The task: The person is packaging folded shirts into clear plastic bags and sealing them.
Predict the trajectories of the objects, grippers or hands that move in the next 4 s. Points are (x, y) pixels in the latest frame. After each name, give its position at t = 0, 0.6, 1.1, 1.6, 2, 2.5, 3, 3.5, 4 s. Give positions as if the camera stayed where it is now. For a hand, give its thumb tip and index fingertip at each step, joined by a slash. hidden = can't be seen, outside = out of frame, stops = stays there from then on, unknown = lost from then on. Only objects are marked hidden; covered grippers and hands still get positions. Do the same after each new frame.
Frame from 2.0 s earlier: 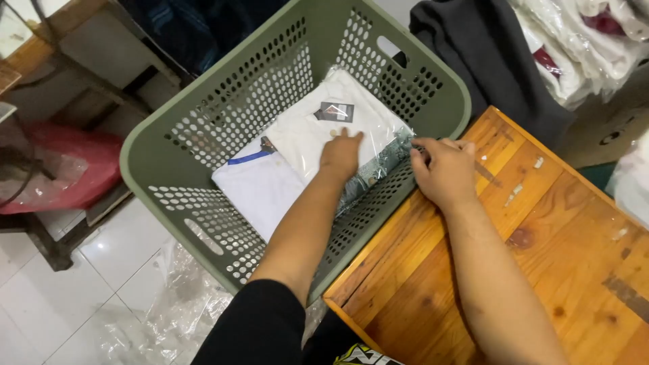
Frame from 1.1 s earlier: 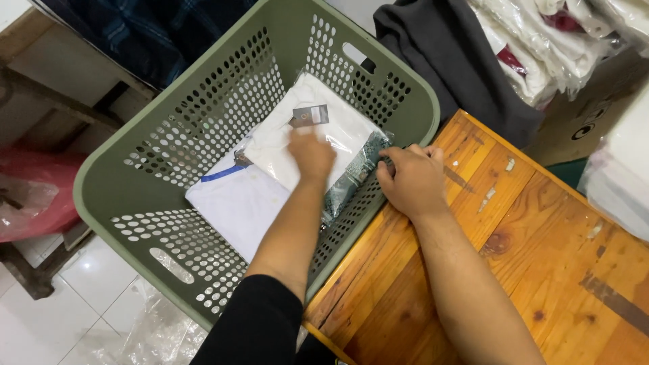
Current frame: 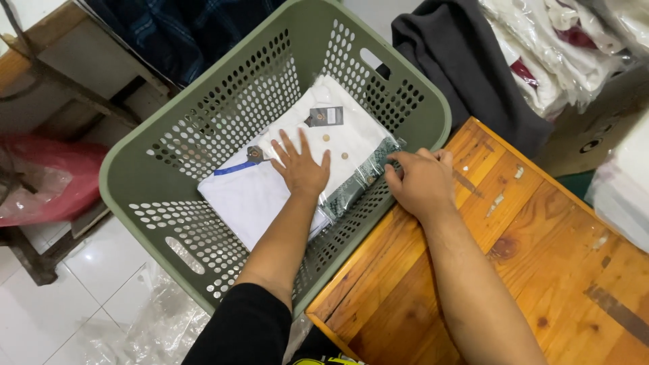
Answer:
left hand: (327, 152)/(299, 133) (341, 156)/(315, 138) (376, 156)/(375, 141) (542, 229)/(517, 225) outside outside outside outside outside
right hand: (388, 167)/(389, 162) (387, 166)/(388, 163) (389, 162)/(392, 159) (412, 240)/(426, 214) outside/(463, 329) outside outside outside outside

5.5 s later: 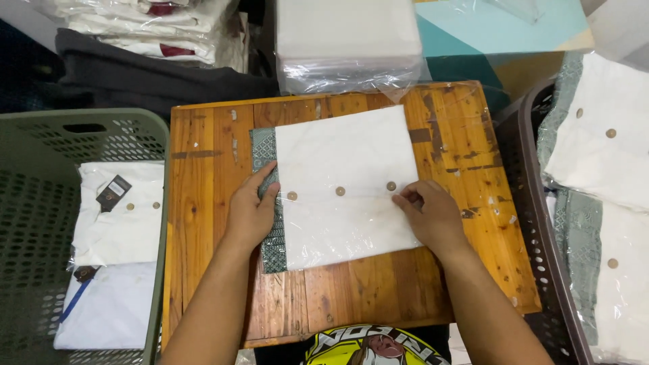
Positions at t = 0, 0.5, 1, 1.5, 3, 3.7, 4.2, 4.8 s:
folded white shirt with green trim: (337, 190) (336, 190) (332, 187) (330, 185) (335, 185) (345, 176) (362, 171) (357, 175)
clear plastic bag with barcode sticker: (337, 190) (336, 190) (342, 187) (342, 185) (343, 183) (300, 181) (153, 186) (388, 206)
left hand: (274, 183)/(275, 162) (274, 183)/(275, 161) (260, 182)/(261, 159) (289, 188)/(265, 156) (250, 188)/(246, 183) (188, 178)/(191, 172) outside (285, 294)/(291, 272)
right hand: (395, 198)/(401, 198) (405, 191)/(404, 196) (435, 179)/(435, 184) (430, 161)/(441, 157) (412, 166)/(404, 165) (407, 173)/(414, 166) (407, 173)/(429, 147) (375, 207)/(360, 156)

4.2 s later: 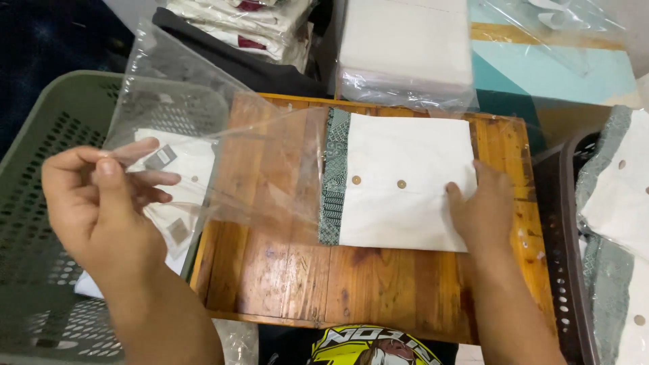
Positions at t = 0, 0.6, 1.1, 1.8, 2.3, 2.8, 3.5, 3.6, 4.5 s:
clear plastic bag with barcode sticker: (218, 152) (407, 227) (407, 184) (395, 173) (382, 214) (394, 195) (399, 206) (401, 211) (389, 208)
left hand: (102, 159)/(100, 162) (342, 256)/(349, 239) (339, 212)/(338, 193) (316, 187)/(312, 147) (302, 229)/(303, 171) (326, 187)/(314, 149) (321, 182)/(326, 186) (314, 182)/(327, 184) (327, 213)/(332, 158)
right hand: (446, 187)/(470, 168) (413, 211)/(407, 162) (458, 183)/(454, 187) (489, 195)/(469, 189) (469, 237)/(463, 219) (450, 191)/(448, 175) (460, 192)/(457, 194) (470, 193)/(464, 195) (447, 212)/(459, 169)

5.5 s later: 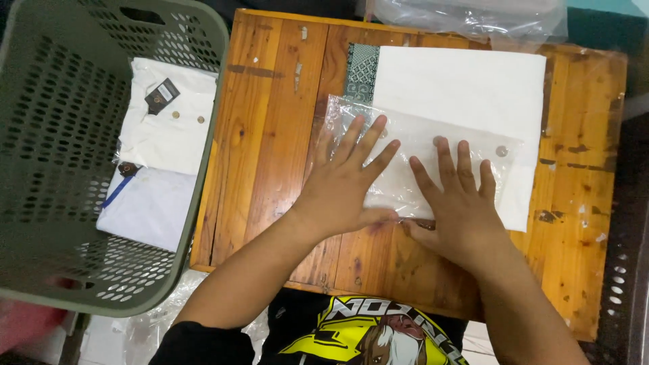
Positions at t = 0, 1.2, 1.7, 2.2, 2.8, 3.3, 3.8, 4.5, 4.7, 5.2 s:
clear plastic bag with barcode sticker: (416, 162) (410, 168) (410, 169) (409, 170) (408, 169) (410, 166) (402, 188) (410, 130) (410, 127) (404, 160)
left hand: (397, 213)/(397, 139) (404, 174)/(405, 131) (403, 173)/(403, 130) (403, 173)/(403, 131) (398, 172)/(401, 130) (343, 150)/(322, 106) (341, 163)/(355, 105) (354, 148)/(338, 114) (355, 155)/(356, 119) (355, 162)/(361, 134)
right hand: (405, 228)/(414, 158) (404, 185)/(423, 136) (403, 183)/(422, 135) (403, 184)/(422, 136) (405, 183)/(424, 136) (446, 171)/(456, 143) (434, 177)/(464, 101) (440, 140)/(447, 125) (438, 146)/(444, 131) (440, 153)/(444, 127)

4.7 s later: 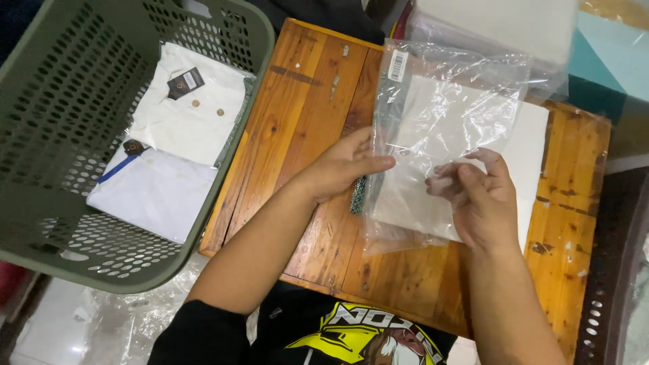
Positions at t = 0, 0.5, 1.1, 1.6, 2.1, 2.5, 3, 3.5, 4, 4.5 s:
clear plastic bag with barcode sticker: (443, 147) (427, 177) (434, 208) (419, 201) (410, 186) (303, 229) (171, 316) (200, 302) (206, 295) (221, 297)
left hand: (394, 163)/(392, 133) (382, 173)/(389, 149) (370, 169)/(375, 169) (362, 159)/(369, 157) (365, 157)/(367, 116) (273, 256)/(258, 214) (158, 315)/(135, 300) (190, 282)/(183, 268) (217, 264)/(203, 252) (226, 261)/(207, 244)
right hand: (464, 168)/(469, 156) (462, 176)/(466, 154) (485, 197)/(467, 194) (459, 218)/(467, 168) (444, 221)/(471, 149) (343, 234)/(342, 166) (210, 341)/(172, 317) (229, 311)/(214, 280) (222, 315)/(210, 289) (202, 322)/(181, 321)

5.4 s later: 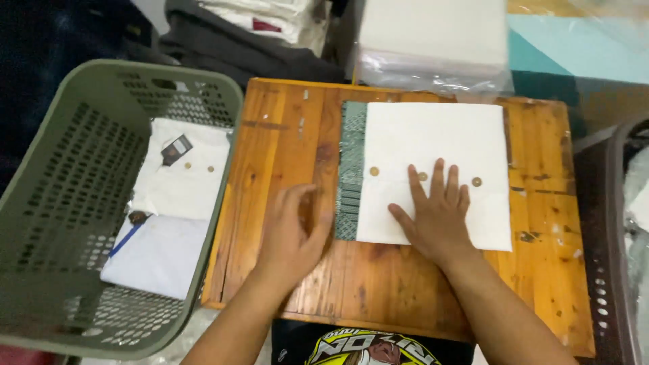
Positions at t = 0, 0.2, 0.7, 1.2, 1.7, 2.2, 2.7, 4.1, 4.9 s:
folded white shirt with green trim: (423, 175) (423, 175) (401, 189) (444, 208) (389, 230) (386, 238) stops
left hand: (325, 219)/(314, 192) (364, 182)/(337, 156) (378, 188)/(379, 172) (443, 301)/(483, 292) (378, 333)/(412, 316) (396, 248)/(386, 201) (377, 232)/(369, 190) (371, 235)/(366, 193) (354, 218)/(363, 203)
right hand: (392, 206)/(412, 168) (426, 193)/(450, 165) (430, 200)/(448, 178) (460, 154)/(428, 167) (466, 132)/(411, 139) (435, 168)/(443, 163) (393, 148)/(391, 133) (359, 137)/(358, 128) (415, 248)/(397, 243)

